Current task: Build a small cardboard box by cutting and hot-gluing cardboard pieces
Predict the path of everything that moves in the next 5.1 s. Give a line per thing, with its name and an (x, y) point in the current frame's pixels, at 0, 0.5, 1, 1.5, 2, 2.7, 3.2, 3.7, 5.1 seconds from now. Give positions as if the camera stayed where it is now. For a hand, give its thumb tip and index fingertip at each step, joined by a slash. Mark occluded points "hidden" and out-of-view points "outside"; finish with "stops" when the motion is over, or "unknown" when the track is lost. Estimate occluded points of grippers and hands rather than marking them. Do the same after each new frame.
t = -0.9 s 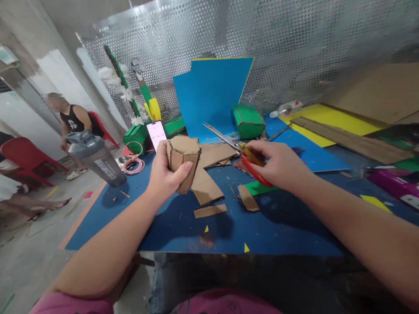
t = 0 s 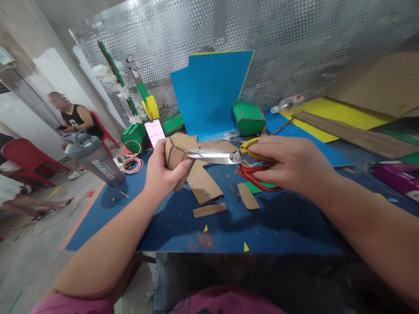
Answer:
octagonal cardboard tube box: (179, 155) (182, 156) (181, 157) (181, 155) (181, 156) (182, 156) (183, 157) (184, 156) (196, 164)
scissors with red and yellow handles: (236, 158) (238, 159) (240, 159) (240, 159) (239, 159) (239, 160) (239, 159) (243, 154) (226, 180)
left hand: (193, 161)/(178, 145) (194, 161)/(178, 144) (194, 162)/(178, 144) (194, 162)/(178, 143) (192, 160)/(178, 142) (195, 159)/(179, 144) (197, 160)/(181, 147) (195, 159)/(180, 145) (199, 175)/(195, 147)
right hand: (247, 167)/(240, 164) (242, 167)/(260, 171) (246, 162)/(261, 171) (247, 164)/(271, 166) (248, 164)/(274, 167) (236, 171)/(260, 170) (244, 164)/(269, 168) (232, 162)/(266, 166) (232, 185)/(234, 181)

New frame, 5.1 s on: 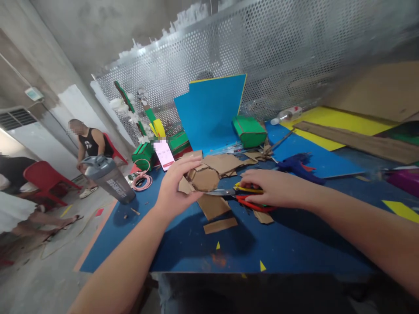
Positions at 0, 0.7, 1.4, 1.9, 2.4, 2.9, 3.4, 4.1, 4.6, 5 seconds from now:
octagonal cardboard tube box: (204, 179) (212, 181) (214, 185) (225, 189) (210, 185) (208, 164) (220, 164) (221, 167) (212, 169) (214, 172)
left hand: (207, 189)/(202, 164) (211, 190)/(213, 166) (221, 202)/(218, 168) (230, 207)/(230, 165) (231, 205)/(210, 164) (181, 173)/(181, 152) (201, 181)/(194, 155) (202, 183)/(193, 157) (204, 188)/(194, 159) (211, 194)/(202, 163)
right hand: (242, 198)/(244, 193) (239, 206)/(234, 199) (231, 203)/(246, 190) (232, 212)/(235, 186) (240, 220)/(223, 172) (236, 180)/(231, 152) (247, 177)/(239, 149) (253, 179)/(247, 152) (239, 177)/(228, 158) (238, 177)/(228, 160)

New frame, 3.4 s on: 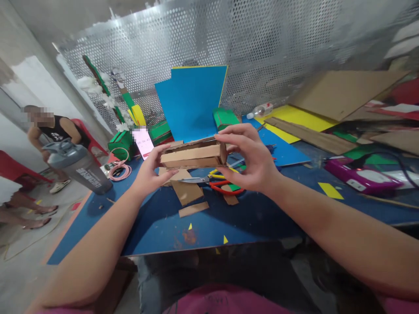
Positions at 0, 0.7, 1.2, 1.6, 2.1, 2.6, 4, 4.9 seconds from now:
octagonal cardboard tube box: (194, 155) (195, 157) (187, 160) (189, 163) (192, 159) (212, 156) (209, 155) (209, 153)
left hand: (177, 172)/(171, 146) (178, 173)/(170, 148) (178, 177)/(168, 149) (183, 182)/(175, 153) (183, 184)/(176, 156) (175, 188)/(159, 177) (178, 184)/(159, 161) (182, 186)/(162, 154)
right hand: (217, 167)/(209, 140) (221, 168)/(216, 143) (212, 167)/(203, 149) (212, 168)/(204, 152) (212, 164)/(212, 146) (230, 169)/(257, 162) (226, 165)/(236, 129) (225, 166)/(237, 131)

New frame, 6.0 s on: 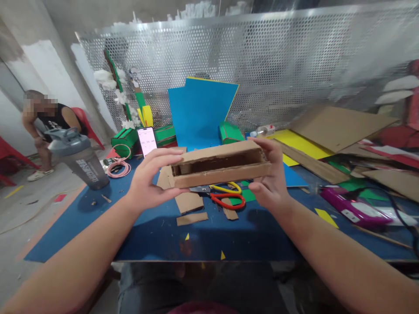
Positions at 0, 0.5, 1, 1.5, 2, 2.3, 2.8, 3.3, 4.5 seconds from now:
octagonal cardboard tube box: (221, 166) (217, 166) (218, 169) (216, 167) (214, 169) (213, 169) (215, 167) (211, 166) (208, 165)
left hand: (190, 192)/(184, 159) (188, 195)/(183, 148) (178, 175)/(179, 159) (177, 174)/(175, 164) (176, 169)/(175, 166) (176, 167)/(174, 169) (182, 175)/(173, 160) (182, 172)/(175, 157) (184, 177)/(182, 151)
right hand: (249, 184)/(249, 139) (225, 182)/(248, 156) (222, 185)/(244, 156) (221, 183)/(242, 160) (224, 179)/(237, 158) (224, 181)/(234, 161) (225, 177)/(238, 158) (224, 178)/(232, 156) (218, 177)/(224, 154)

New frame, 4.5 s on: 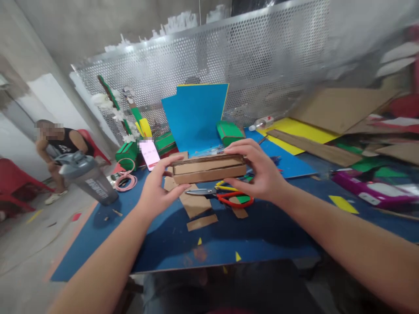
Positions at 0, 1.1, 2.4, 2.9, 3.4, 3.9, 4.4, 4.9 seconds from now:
octagonal cardboard tube box: (209, 168) (214, 171) (196, 174) (190, 170) stops
left hand: (189, 183)/(182, 159) (192, 187)/(187, 164) (189, 182)/(185, 169) (182, 175)/(176, 167) (183, 169)/(173, 165) (183, 171)/(172, 164) (184, 171)/(176, 164) (177, 170)/(174, 165)
right hand: (222, 179)/(223, 156) (223, 180)/(222, 158) (218, 203)/(212, 188) unknown

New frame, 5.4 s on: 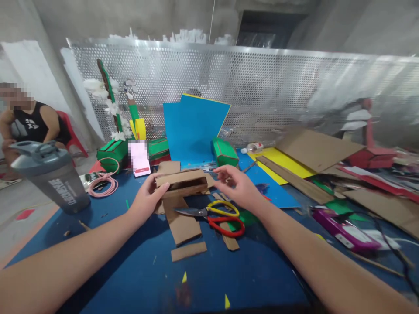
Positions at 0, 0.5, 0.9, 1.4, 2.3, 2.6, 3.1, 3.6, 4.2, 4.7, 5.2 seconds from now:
octagonal cardboard tube box: (182, 183) (196, 192) (199, 189) (171, 192) (179, 200) (172, 192) (168, 186) (164, 178) (171, 188) (172, 191) (186, 194)
blue hot glue gun: (262, 189) (262, 189) (262, 189) (262, 189) (262, 189) (262, 189) (262, 189) (259, 195) (235, 197) (234, 203) (230, 193)
left hand: (171, 183)/(167, 176) (175, 193)/(174, 180) (179, 200)/(174, 178) (179, 201)/(170, 181) (185, 211)/(183, 175) (180, 202)/(177, 173) (173, 194)/(171, 171) (170, 190)/(164, 169) (174, 202)/(171, 181) (175, 205)/(174, 182) (181, 209)/(183, 179)
right hand: (212, 183)/(214, 174) (209, 203)/(208, 181) (216, 182)/(218, 203) (210, 203)/(207, 188) (207, 237)/(192, 195) (215, 207)/(212, 193) (257, 193)/(281, 206) (252, 193)/(260, 200) (227, 201)/(216, 208) (228, 208)/(216, 215) (199, 210)/(206, 197)

